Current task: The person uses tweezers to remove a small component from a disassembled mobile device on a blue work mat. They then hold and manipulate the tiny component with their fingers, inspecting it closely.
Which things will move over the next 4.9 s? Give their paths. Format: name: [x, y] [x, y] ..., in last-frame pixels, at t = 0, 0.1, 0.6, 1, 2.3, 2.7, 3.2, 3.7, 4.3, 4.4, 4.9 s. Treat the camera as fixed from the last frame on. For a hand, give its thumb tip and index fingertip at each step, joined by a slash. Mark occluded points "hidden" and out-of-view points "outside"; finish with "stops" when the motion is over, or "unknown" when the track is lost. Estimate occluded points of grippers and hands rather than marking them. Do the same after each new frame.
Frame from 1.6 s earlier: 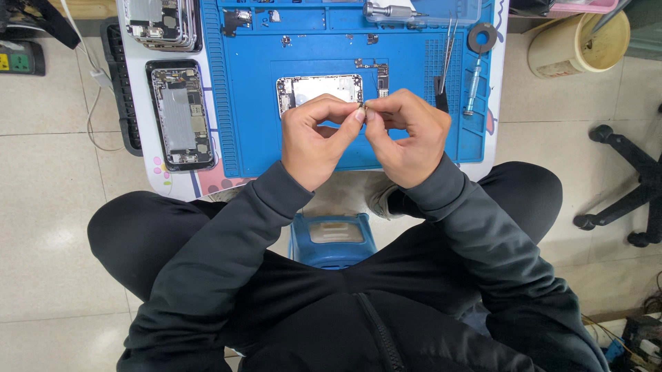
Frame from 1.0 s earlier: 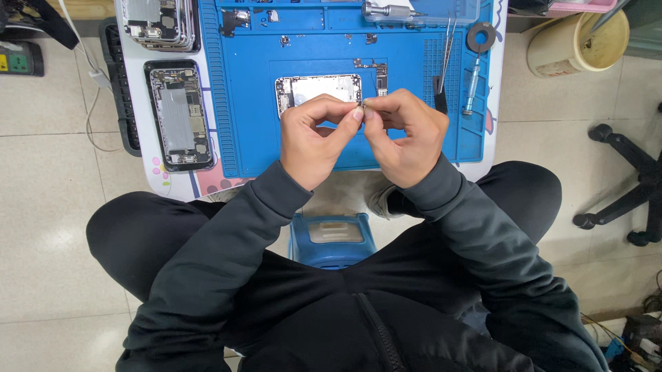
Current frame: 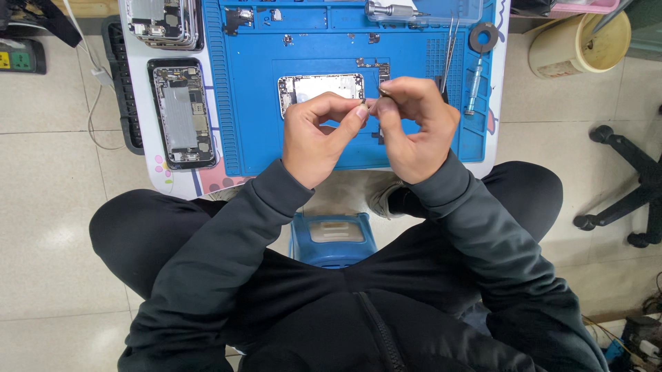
left hand: [364, 109]/[365, 102] [365, 110]/[366, 103] [365, 106]/[369, 102] [368, 107]/[372, 102] [357, 103]/[359, 100] [352, 101]/[355, 98] [354, 105]/[357, 102] stops
right hand: [386, 96]/[381, 89] [390, 91]/[379, 90] [376, 103]/[365, 101] [374, 104]/[367, 99] [372, 101]/[365, 95] [376, 103]/[372, 90] [367, 114]/[365, 100] [363, 116]/[364, 107] [364, 115]/[365, 111] stops

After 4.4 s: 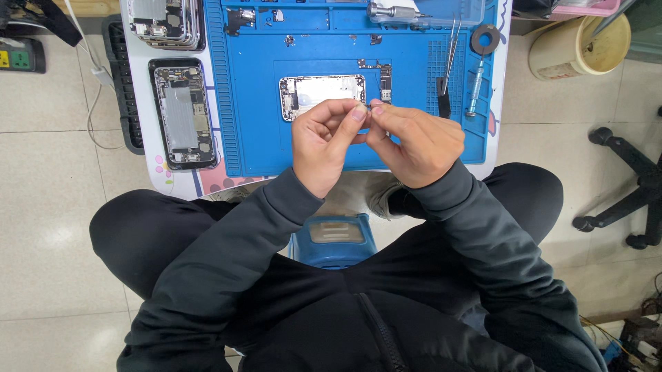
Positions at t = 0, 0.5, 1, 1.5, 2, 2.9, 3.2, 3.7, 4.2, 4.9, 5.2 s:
tiny dark phone component: [368, 106] [367, 107] [368, 106] [369, 106] [369, 106] [370, 104] [378, 96] [367, 101] stops
left hand: [363, 111]/[365, 104] [361, 111]/[365, 106] [362, 111]/[365, 106] [361, 110]/[364, 104] [358, 113]/[362, 104] [341, 93]/[347, 86] [338, 91]/[343, 87] [358, 106]/[363, 101] stops
right hand: [368, 117]/[369, 113] [368, 118]/[369, 114] [370, 116]/[370, 114] [369, 114]/[369, 112] [373, 114]/[370, 111] [373, 104]/[374, 108] [384, 97]/[383, 94] [375, 105]/[372, 103] [369, 109]/[370, 105] stops

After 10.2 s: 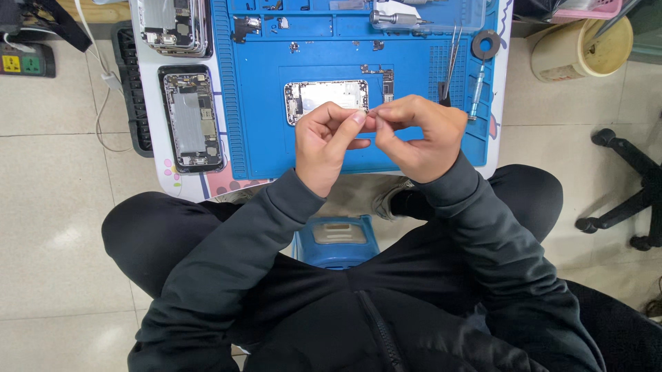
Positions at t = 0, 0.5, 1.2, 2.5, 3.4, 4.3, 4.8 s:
tiny dark phone component: [369, 114] [369, 113] [369, 115] [370, 110] [354, 96] [369, 104] [369, 105]
left hand: [361, 115]/[366, 117] [364, 116]/[367, 116] [363, 115]/[367, 115] [363, 114]/[365, 111] [349, 99]/[355, 96] [361, 110]/[362, 104] [363, 112]/[365, 103]
right hand: [376, 116]/[381, 119] [373, 120]/[378, 122] [373, 118]/[376, 121] [373, 116]/[374, 116] [374, 107]/[370, 107] [377, 109]/[376, 105] [377, 110]/[379, 106]

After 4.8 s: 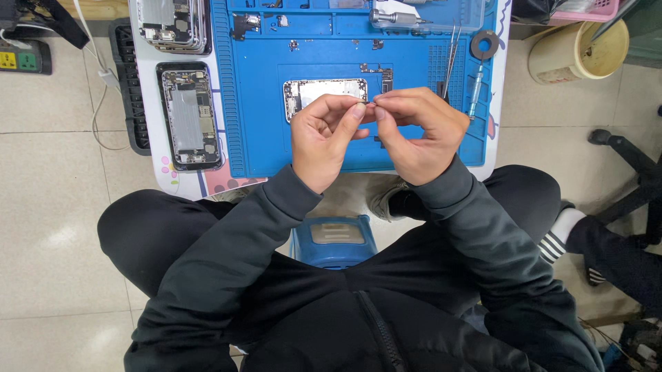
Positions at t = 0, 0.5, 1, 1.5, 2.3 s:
tiny dark phone component: [369, 103] [370, 104] [368, 104] [368, 105] [432, 65]
left hand: [363, 110]/[365, 102] [363, 111]/[365, 103] [361, 110]/[364, 102] [362, 110]/[364, 102] [367, 117]/[366, 121]
right hand: [378, 108]/[379, 104] [374, 110]/[375, 106] [374, 111]/[375, 108] [374, 112]/[375, 108] [434, 68]/[434, 64]

